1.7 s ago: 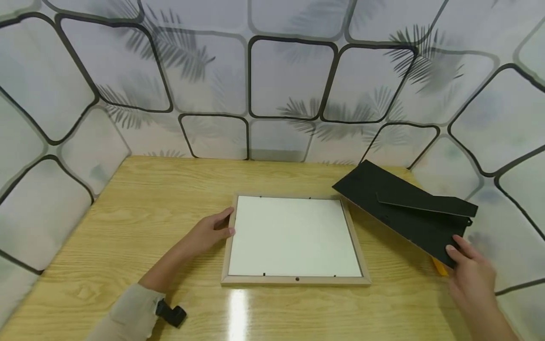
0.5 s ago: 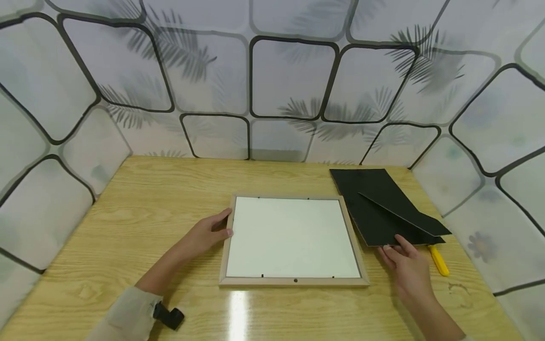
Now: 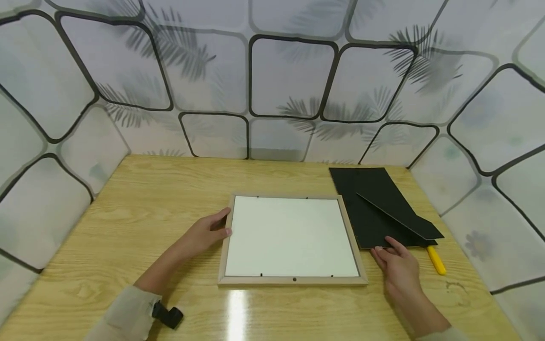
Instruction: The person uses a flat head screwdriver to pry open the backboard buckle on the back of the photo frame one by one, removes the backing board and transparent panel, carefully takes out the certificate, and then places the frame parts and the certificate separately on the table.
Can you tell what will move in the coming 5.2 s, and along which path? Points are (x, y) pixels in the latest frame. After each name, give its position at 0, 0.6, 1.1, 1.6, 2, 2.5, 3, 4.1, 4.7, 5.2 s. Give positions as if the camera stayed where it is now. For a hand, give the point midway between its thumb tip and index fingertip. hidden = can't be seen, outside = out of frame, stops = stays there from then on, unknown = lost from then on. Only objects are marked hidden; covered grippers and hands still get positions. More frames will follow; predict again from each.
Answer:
right hand: (381, 242) (371, 237) (369, 238) (354, 227) (296, 235) (263, 249) (261, 253) (253, 252) (242, 253) (245, 250)

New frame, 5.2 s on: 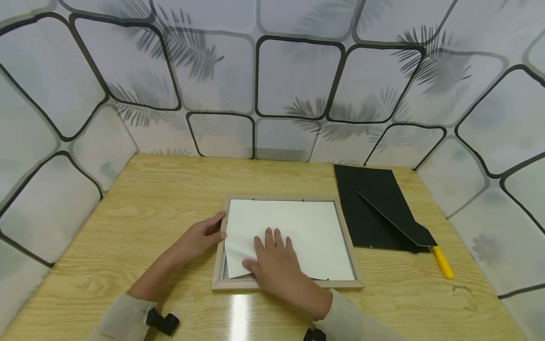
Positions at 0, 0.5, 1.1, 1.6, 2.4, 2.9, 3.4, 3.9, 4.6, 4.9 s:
white certificate with pink border: (287, 239) (287, 238) (286, 239) (285, 239) (290, 236) (296, 234) (310, 217) (324, 198) (342, 170) (343, 153)
right hand: (250, 249) (251, 249) (242, 263) (242, 261) (255, 239) (276, 232) (318, 202) (346, 182) (371, 152) (387, 141)

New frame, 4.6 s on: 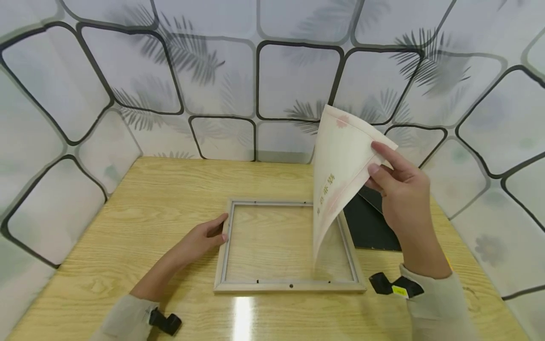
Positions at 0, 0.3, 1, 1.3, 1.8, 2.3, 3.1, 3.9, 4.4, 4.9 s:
white certificate with pink border: (341, 171) (342, 154) (314, 195) (308, 194) (293, 190) (290, 187) (289, 186) (306, 204) (315, 249) (303, 254)
right hand: (369, 154) (385, 142) (363, 190) (355, 195) (336, 194) (333, 197) (330, 199) (357, 185) (337, 192) (334, 205)

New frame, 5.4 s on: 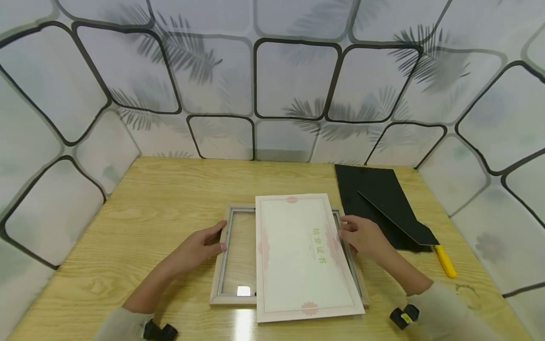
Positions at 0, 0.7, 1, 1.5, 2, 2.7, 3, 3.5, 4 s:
white certificate with pink border: (302, 255) (296, 257) (309, 258) (316, 251) (312, 252) (315, 251) (317, 250) (320, 241) (328, 234)
right hand: (339, 225) (331, 231) (336, 218) (325, 200) (360, 227) (373, 238) (379, 235) (377, 230) (384, 217)

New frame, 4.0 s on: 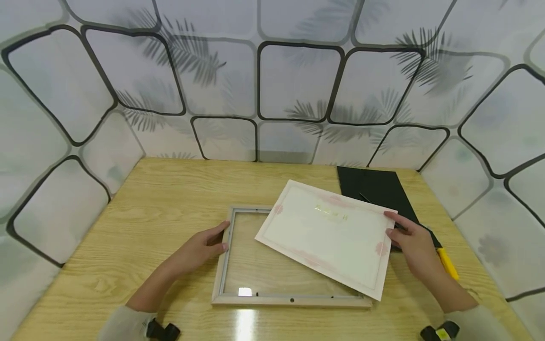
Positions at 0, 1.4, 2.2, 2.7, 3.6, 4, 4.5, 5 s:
white certificate with pink border: (330, 235) (301, 190) (288, 187) stops
right hand: (386, 218) (342, 171) (325, 166) (321, 168) (321, 167) (300, 194) (268, 267) (257, 304)

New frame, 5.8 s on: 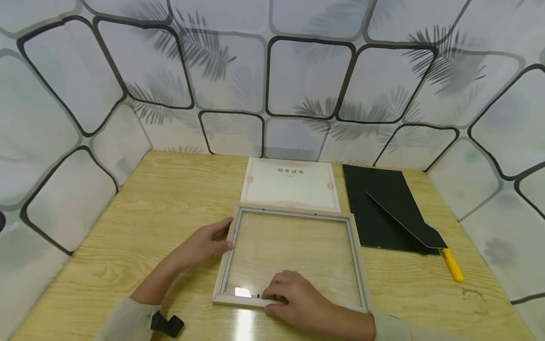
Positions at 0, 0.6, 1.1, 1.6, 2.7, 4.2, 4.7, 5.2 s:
right hand: (262, 304) (263, 300) (261, 300) (260, 297) (268, 282) (255, 284) (265, 258) (263, 261)

